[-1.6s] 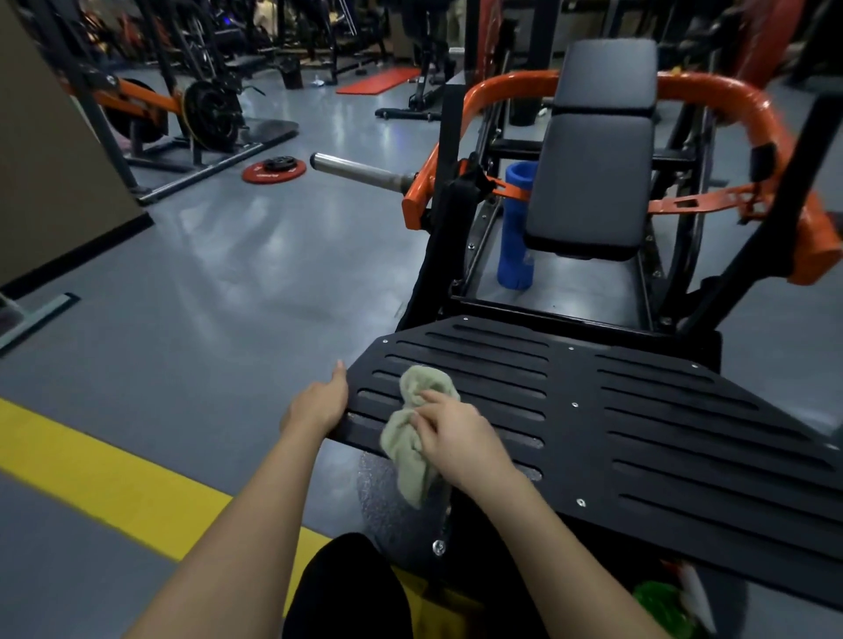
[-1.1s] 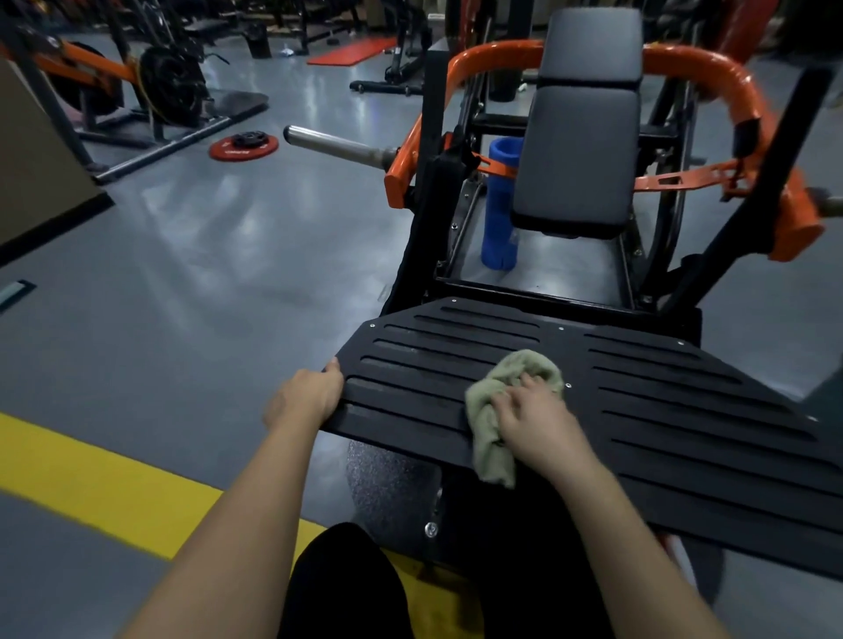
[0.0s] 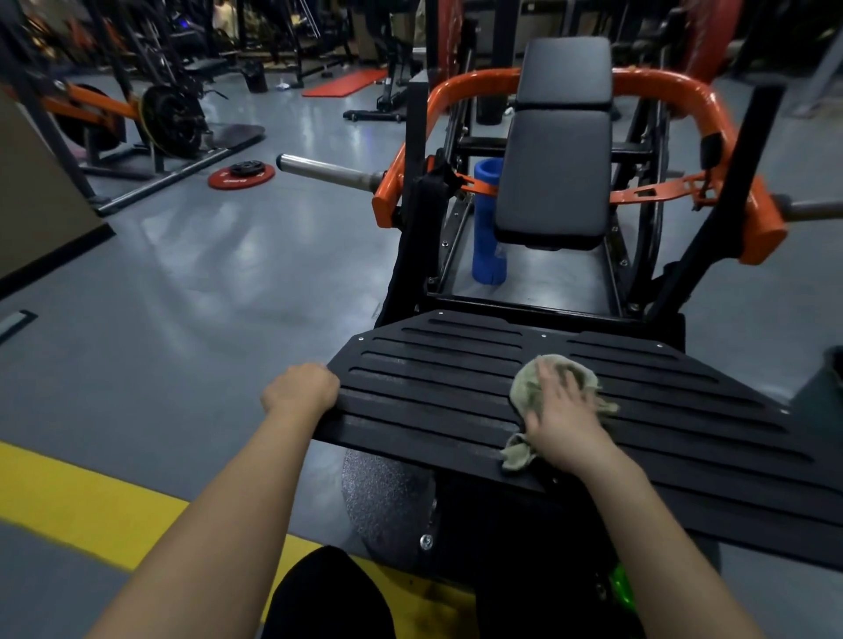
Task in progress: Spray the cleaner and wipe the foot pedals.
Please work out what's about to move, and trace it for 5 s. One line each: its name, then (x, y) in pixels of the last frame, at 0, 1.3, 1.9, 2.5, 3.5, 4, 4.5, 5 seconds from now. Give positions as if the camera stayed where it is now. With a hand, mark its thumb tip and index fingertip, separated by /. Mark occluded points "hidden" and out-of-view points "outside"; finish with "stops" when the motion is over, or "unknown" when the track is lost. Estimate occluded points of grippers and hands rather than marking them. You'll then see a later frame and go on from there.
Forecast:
pale green cloth: (547, 395) (555, 356) (368, 339) (449, 332) (381, 342) (450, 369) (566, 399) (624, 437)
left hand: (315, 374)/(306, 378) (324, 364)/(317, 379) (325, 362)/(318, 378) (326, 359)/(321, 377) (327, 357)/(320, 375) (326, 364)/(322, 373) (597, 432)/(572, 386) (662, 476)/(621, 438)
right hand: (533, 405)/(548, 369) (558, 374)/(551, 352) (362, 341)/(360, 336) (452, 348)/(449, 335) (381, 321)/(378, 326) (467, 381)/(459, 371) (678, 434)/(677, 431) (723, 604)/(726, 617)

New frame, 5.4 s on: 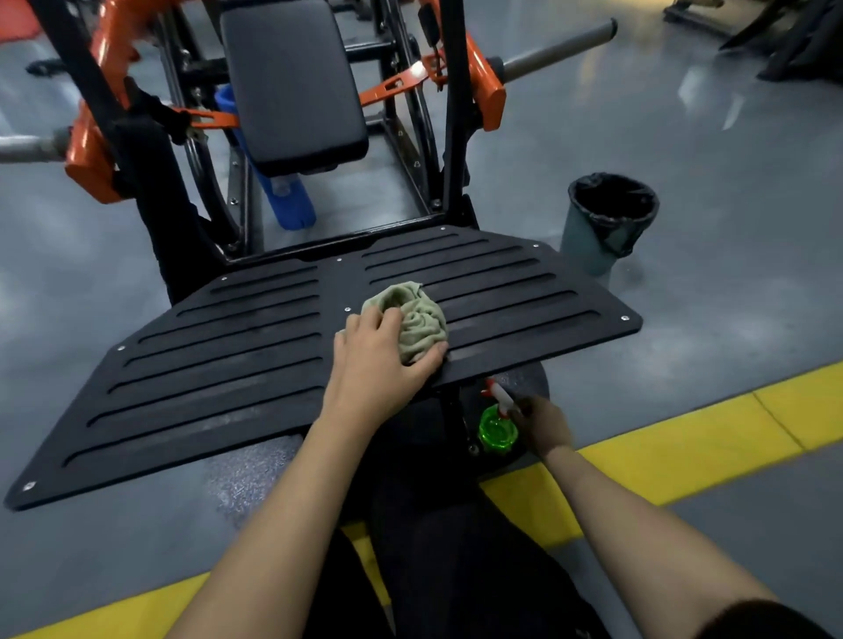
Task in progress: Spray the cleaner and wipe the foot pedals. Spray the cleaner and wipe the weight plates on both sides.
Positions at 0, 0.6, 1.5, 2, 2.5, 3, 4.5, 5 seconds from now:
pale green cloth: (411, 320) (408, 315) outside outside outside outside outside outside
green spray bottle: (498, 424) (547, 474) hidden outside outside outside outside outside
left hand: (442, 342)/(406, 326) (437, 347)/(397, 331) outside outside outside outside outside outside
right hand: (509, 411)/(512, 409) (552, 460)/(573, 469) unknown

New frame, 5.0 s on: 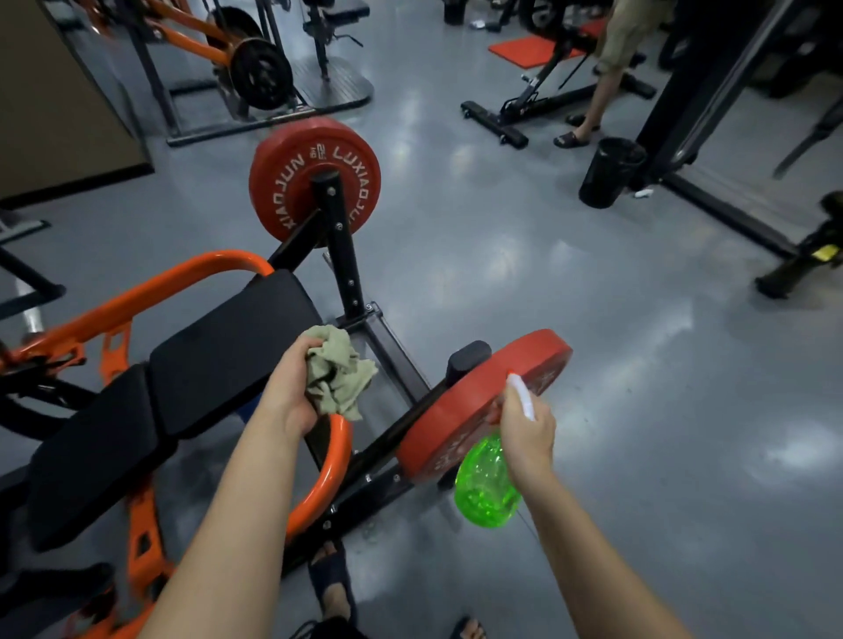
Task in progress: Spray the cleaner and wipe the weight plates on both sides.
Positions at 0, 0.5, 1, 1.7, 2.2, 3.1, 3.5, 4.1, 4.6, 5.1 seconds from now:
pale green cloth: (337, 372) (168, 329) (90, 353) (211, 344) (214, 350) (292, 336) (472, 331) (435, 396) (405, 448) (491, 350)
green spray bottle: (491, 472) (318, 380) (293, 310) (305, 304) (290, 318) stops
left hand: (338, 342)/(345, 349) (167, 299)/(182, 305) (87, 331)/(97, 328) (195, 318)/(220, 327) (199, 328)/(224, 331) (261, 293)/(303, 311) (369, 315)/(410, 328) (329, 380)/(343, 377) (303, 408)/(291, 419) (371, 347)/(369, 339)
right hand: (515, 381)/(500, 414) (277, 317)/(288, 318) (253, 291)/(244, 280) (285, 281)/(285, 276) (270, 290)/(280, 289) (285, 290)/(300, 281) (484, 345)/(483, 305) (426, 440)/(419, 406) (413, 459)/(402, 445) (494, 365)/(497, 349)

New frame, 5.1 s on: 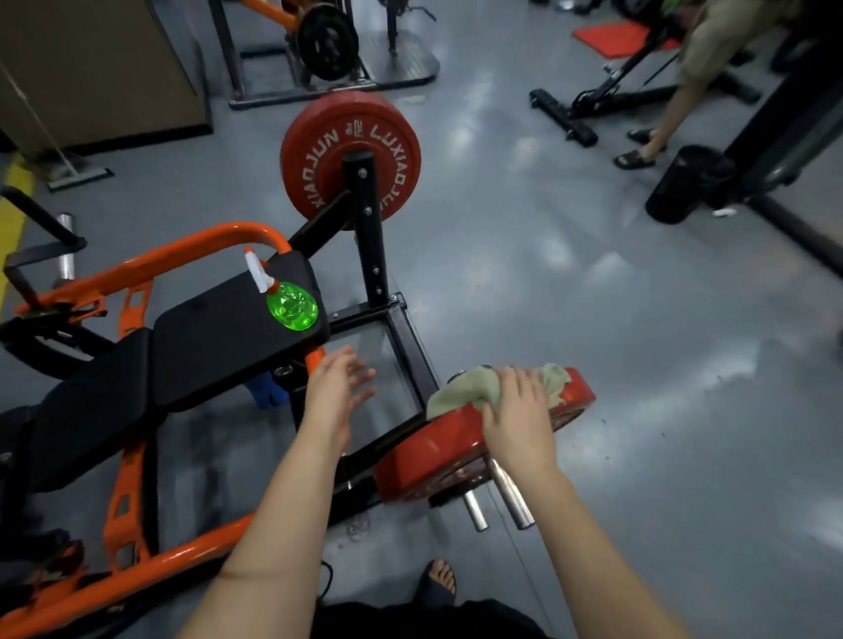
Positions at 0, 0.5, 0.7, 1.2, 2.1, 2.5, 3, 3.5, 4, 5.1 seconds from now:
pale green cloth: (490, 387) (496, 371) (522, 363) (520, 378) (547, 372) (512, 395) (508, 395) (520, 392) (488, 394) (557, 374)
red weight plate: (477, 437) (477, 437) (489, 429) (482, 434) (488, 428) (483, 428) (476, 434) (480, 433) (480, 434) (506, 421)
left hand: (349, 361)/(352, 350) (414, 392)/(415, 377) (492, 427)/(465, 377) (482, 459)/(462, 410) (456, 475)/(434, 428) (439, 485)/(412, 431) (435, 493)/(408, 441) (430, 499)/(407, 445) (422, 497)/(402, 440) (514, 441)/(486, 404)
right hand: (489, 407)/(498, 385) (523, 378)/(529, 356) (539, 373)/(552, 335) (519, 373)/(527, 360) (559, 368)/(557, 368) (511, 405)/(510, 365) (509, 405)/(513, 376) (519, 393)/(521, 375) (490, 405)/(484, 379) (578, 371)/(584, 344)

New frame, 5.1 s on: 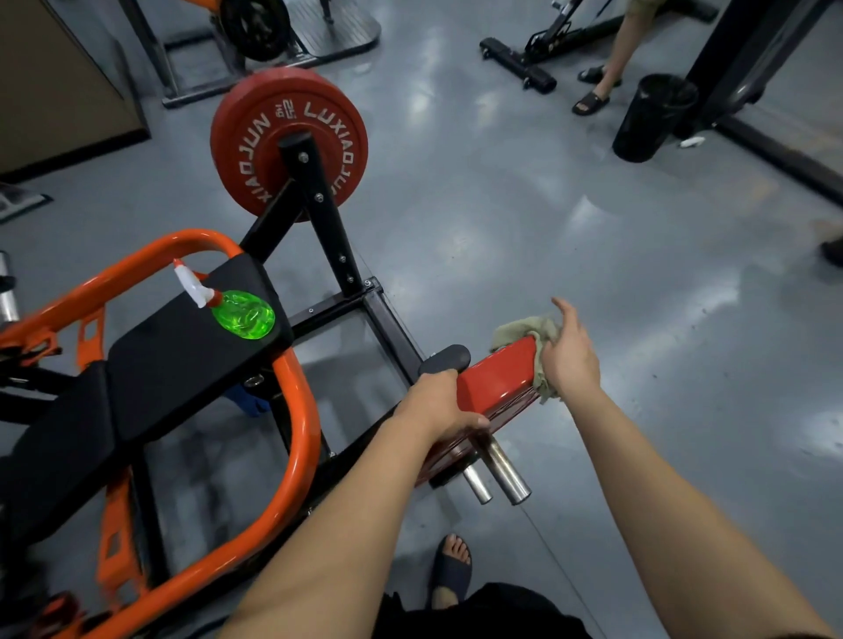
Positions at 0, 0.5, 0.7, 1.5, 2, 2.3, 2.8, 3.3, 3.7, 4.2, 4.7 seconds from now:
pale green cloth: (529, 343) (513, 350) (536, 344) (518, 351) (536, 347) (524, 354) (519, 358) (469, 390) (519, 370) (487, 374) (526, 356)
red weight plate: (487, 398) (478, 403) (490, 399) (477, 409) (476, 418) (472, 412) (464, 418) (467, 417) (460, 419) stops
left hand: (489, 424)/(459, 388) (486, 422)/(439, 361) (493, 418)/(444, 352) (484, 421)/(439, 352) (474, 429)/(429, 363) (469, 433)/(431, 367) (456, 444)/(425, 378) (445, 451)/(431, 393) (445, 456)/(431, 400) (425, 466)/(415, 409) (418, 481)/(407, 421)
right hand: (550, 337)/(553, 307) (533, 347)/(534, 329) (546, 340)/(543, 330) (526, 357)/(535, 343) (549, 348)/(548, 344) (533, 366)/(539, 344) (528, 364)/(535, 340) (486, 415)/(484, 379) (536, 353)/(532, 350) (499, 408)/(507, 368) (541, 350)/(543, 353)

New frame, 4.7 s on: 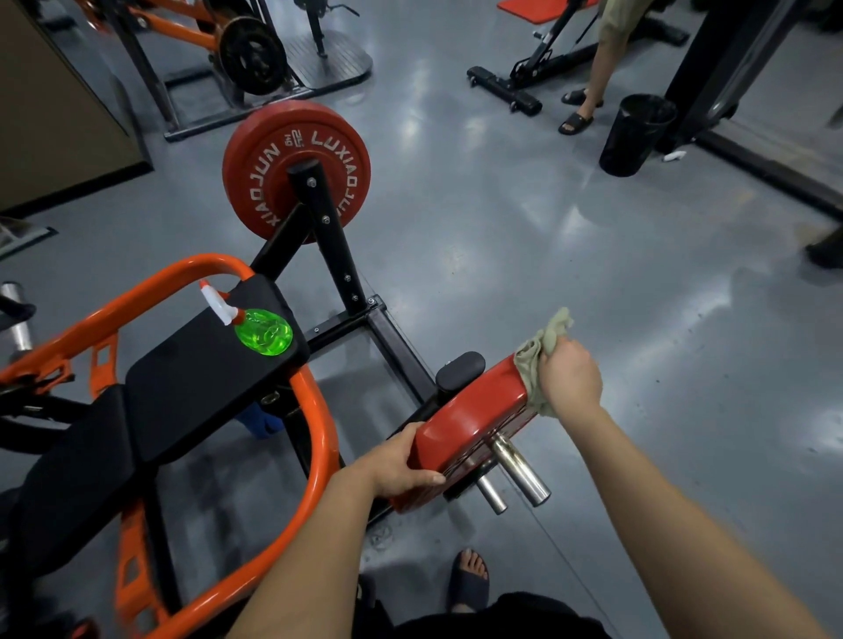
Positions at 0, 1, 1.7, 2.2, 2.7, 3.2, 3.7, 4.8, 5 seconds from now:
pale green cloth: (540, 358) (505, 371) (491, 388) (486, 376) (532, 357) (467, 407) (540, 364) (556, 377) (533, 365)
left hand: (445, 483)/(429, 427) (432, 497)/(410, 444) (450, 475)/(422, 400) (456, 436)/(437, 381) (480, 437)/(445, 387) (466, 452)/(442, 416) (458, 463)/(427, 417) (428, 499)/(399, 469) (447, 492)/(405, 461)
right hand: (555, 352)/(556, 355) (513, 366)/(526, 345) (509, 386)/(502, 356) (479, 400)/(485, 368) (535, 344)/(548, 340) (487, 407)/(468, 379) (544, 353)/(550, 340) (572, 367)/(567, 363) (540, 389)/(538, 363)

